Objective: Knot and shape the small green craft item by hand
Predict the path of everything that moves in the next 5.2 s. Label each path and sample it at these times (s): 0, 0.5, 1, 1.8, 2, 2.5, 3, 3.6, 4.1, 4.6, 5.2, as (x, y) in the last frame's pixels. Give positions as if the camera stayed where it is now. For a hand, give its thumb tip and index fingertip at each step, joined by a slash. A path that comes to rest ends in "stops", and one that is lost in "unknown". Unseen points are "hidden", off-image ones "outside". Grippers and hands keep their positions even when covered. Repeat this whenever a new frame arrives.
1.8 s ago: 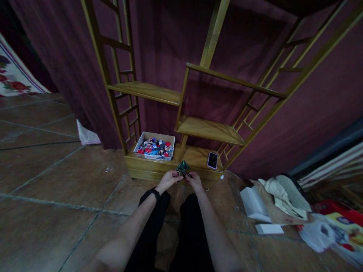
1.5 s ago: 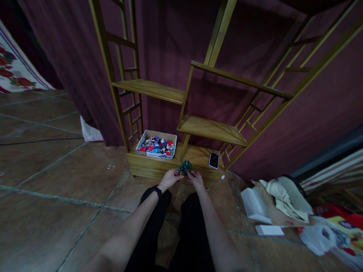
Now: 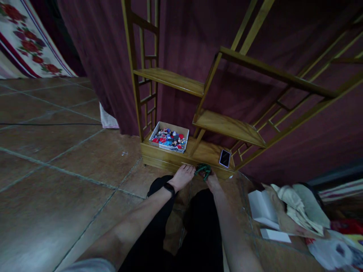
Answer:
small green knotted craft item: (204, 170) (198, 161) (196, 161) (198, 161) (197, 160) (195, 158) (197, 158) (200, 163) stops

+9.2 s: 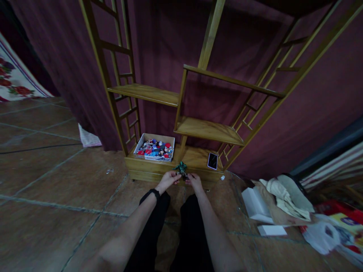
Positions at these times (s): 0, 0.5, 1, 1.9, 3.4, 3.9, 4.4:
small green knotted craft item: (181, 168) (184, 169) (183, 169) (183, 170) (181, 167) (183, 168) (187, 176)

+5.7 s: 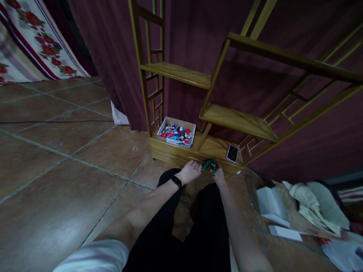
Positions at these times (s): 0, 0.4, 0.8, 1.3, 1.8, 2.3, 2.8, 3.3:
small green knotted craft item: (210, 164) (210, 165) (209, 162) (204, 154) (202, 154) (205, 156) (205, 157) (209, 160)
left hand: (202, 172)/(202, 166) (203, 173)/(202, 168) (204, 170)/(201, 167) (201, 163)/(199, 164) (201, 162)/(198, 165) (202, 165)/(199, 164) (203, 166)/(199, 164) (204, 169)/(201, 165)

